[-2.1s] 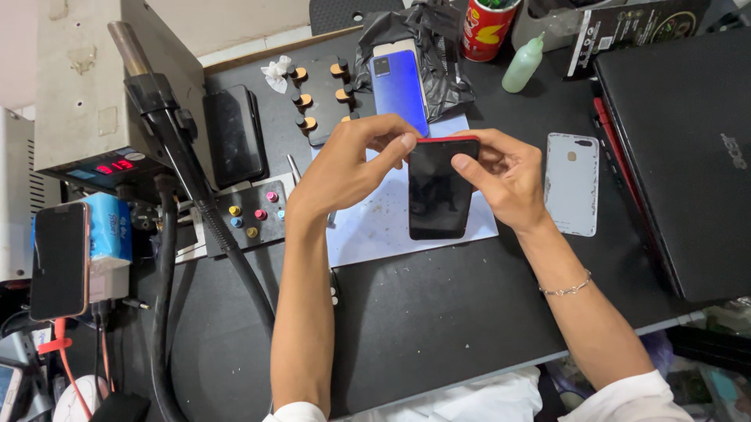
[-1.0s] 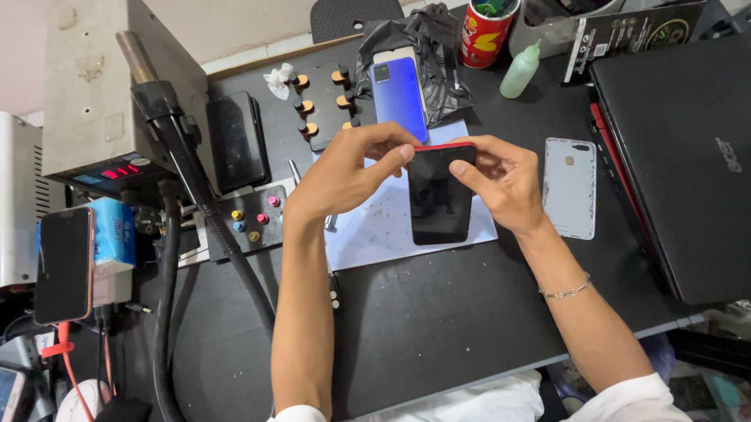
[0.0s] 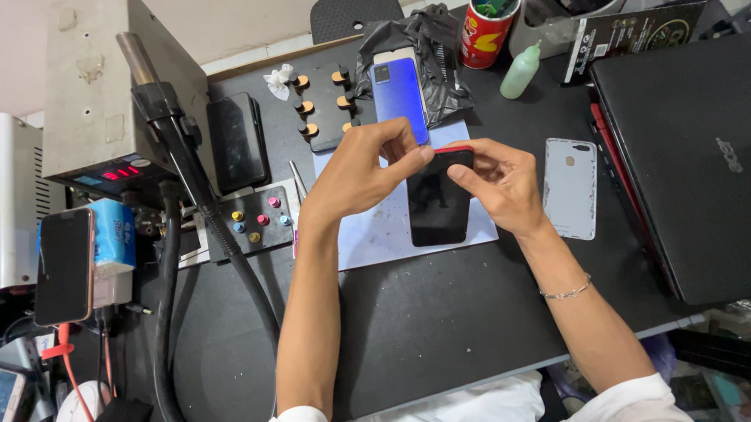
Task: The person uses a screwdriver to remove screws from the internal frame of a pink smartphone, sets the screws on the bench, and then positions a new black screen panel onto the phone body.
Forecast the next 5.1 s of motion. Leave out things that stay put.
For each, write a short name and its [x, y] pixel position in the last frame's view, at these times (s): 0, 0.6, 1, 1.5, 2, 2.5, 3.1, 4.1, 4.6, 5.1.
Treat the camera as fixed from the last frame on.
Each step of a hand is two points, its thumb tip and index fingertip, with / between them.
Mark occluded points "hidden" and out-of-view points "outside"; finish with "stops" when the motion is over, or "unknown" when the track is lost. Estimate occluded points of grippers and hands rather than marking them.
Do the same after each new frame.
left hand: [431, 154]/[408, 163] [396, 156]/[414, 155] [428, 152]/[414, 161] [417, 152]/[417, 153] [408, 157]/[418, 152] [421, 153]/[417, 156] [427, 157]/[406, 166] [417, 159]/[408, 163] stops

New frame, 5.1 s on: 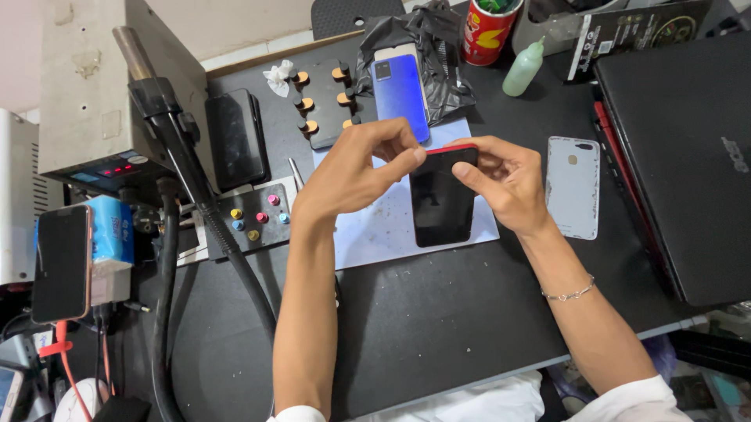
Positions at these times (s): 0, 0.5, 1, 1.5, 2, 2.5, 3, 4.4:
left hand: [422, 153]/[413, 160] [426, 148]/[422, 152] [416, 153]/[416, 153] [427, 155]/[411, 162] [415, 151]/[413, 156] [417, 155]/[413, 155] [406, 147]/[413, 151] [422, 168]/[429, 141]

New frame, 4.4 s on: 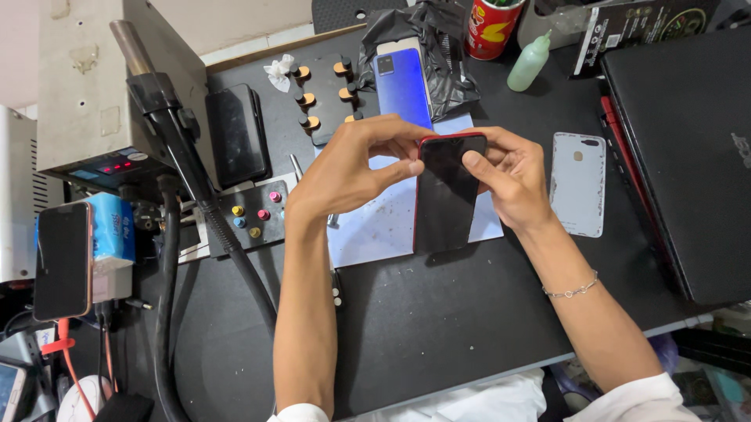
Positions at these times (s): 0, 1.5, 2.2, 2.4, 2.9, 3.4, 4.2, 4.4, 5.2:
red-edged smartphone with black screen: [448, 193] [449, 187] [447, 185] [448, 183] [449, 186] [451, 187] [422, 179] [419, 177] [430, 170]
left hand: [423, 165]/[431, 138] [434, 160]/[428, 142] [433, 152]/[425, 141] [433, 152]/[425, 140] [434, 153]/[423, 144] [433, 153]/[423, 147] [394, 143]/[388, 136] [389, 141]/[383, 134] [373, 100]/[379, 114]
right hand: [467, 154]/[460, 135] [469, 158]/[467, 135] [465, 163]/[466, 137] [464, 162]/[467, 136] [468, 154]/[466, 140] [478, 150]/[468, 141] [486, 134]/[468, 133] [463, 169]/[450, 142] [457, 170]/[451, 153]

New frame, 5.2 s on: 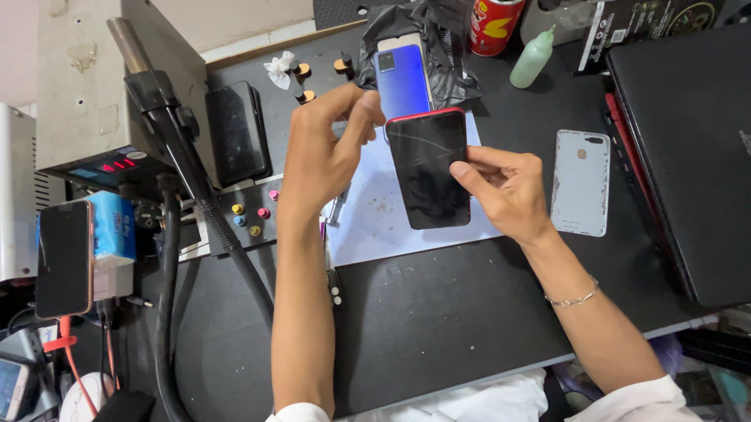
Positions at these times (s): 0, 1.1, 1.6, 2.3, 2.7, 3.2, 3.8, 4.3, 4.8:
red-edged smartphone with black screen: [431, 169] [420, 189] [422, 190] [423, 191] [423, 188] [426, 170] [428, 174] [429, 178] [424, 170]
left hand: [373, 98]/[379, 112] [415, 125]/[409, 123] [416, 138]/[417, 129] [428, 136]/[408, 137] [420, 138]/[412, 134] [398, 131]/[394, 115] [409, 155]/[405, 140] [410, 149]/[406, 140] [398, 140]/[393, 133]
right hand: [458, 169]/[453, 151] [442, 182]/[441, 167] [449, 181]/[446, 162] [445, 183]/[445, 165] [441, 180]/[441, 162] [453, 167]/[453, 148] [446, 176]/[445, 155] [448, 175]/[449, 156] [450, 169]/[451, 149]

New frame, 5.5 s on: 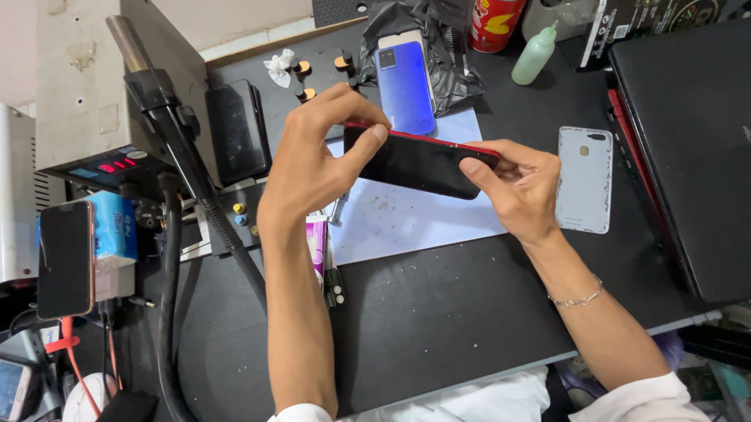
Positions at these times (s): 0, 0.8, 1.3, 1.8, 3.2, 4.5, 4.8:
red-edged smartphone with black screen: [418, 162] [430, 168] [426, 175] [424, 180] [418, 198] [418, 180] [417, 183]
left hand: [382, 132]/[381, 122] [426, 155]/[424, 144] [432, 155]/[418, 155] [431, 160]/[420, 159] [417, 182]/[408, 177] [387, 150]/[402, 142] [406, 171]/[406, 155]
right hand: [466, 163]/[466, 150] [459, 170]/[457, 151] [453, 175]/[453, 156] [449, 174]/[449, 157] [450, 178]/[446, 166] [458, 162]/[453, 146] [459, 162]/[452, 147]

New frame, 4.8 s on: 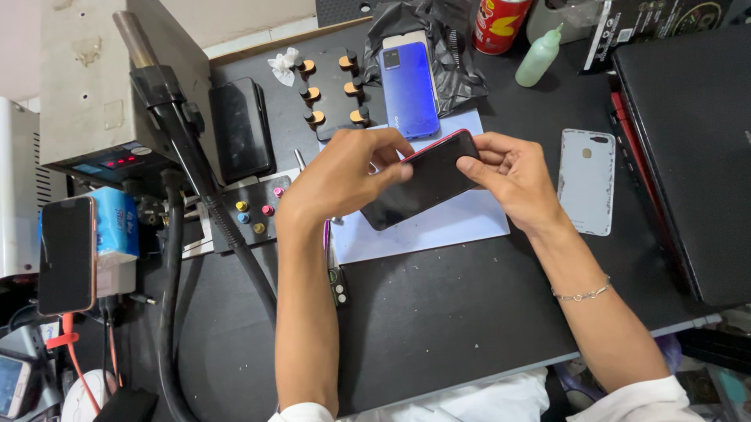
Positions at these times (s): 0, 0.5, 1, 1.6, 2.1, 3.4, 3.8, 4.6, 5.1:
left hand: [410, 169]/[410, 153] [412, 164]/[403, 162] [431, 156]/[391, 169] [410, 165]/[419, 155] [434, 153]/[406, 162] [431, 156]/[420, 157] [429, 156]/[413, 158] [407, 166]/[418, 152] [442, 157]/[405, 166]
right hand: [462, 161]/[455, 146] [458, 166]/[453, 149] [460, 168]/[455, 148] [466, 164]/[464, 145] [466, 163]/[464, 143] [471, 162]/[471, 138] stops

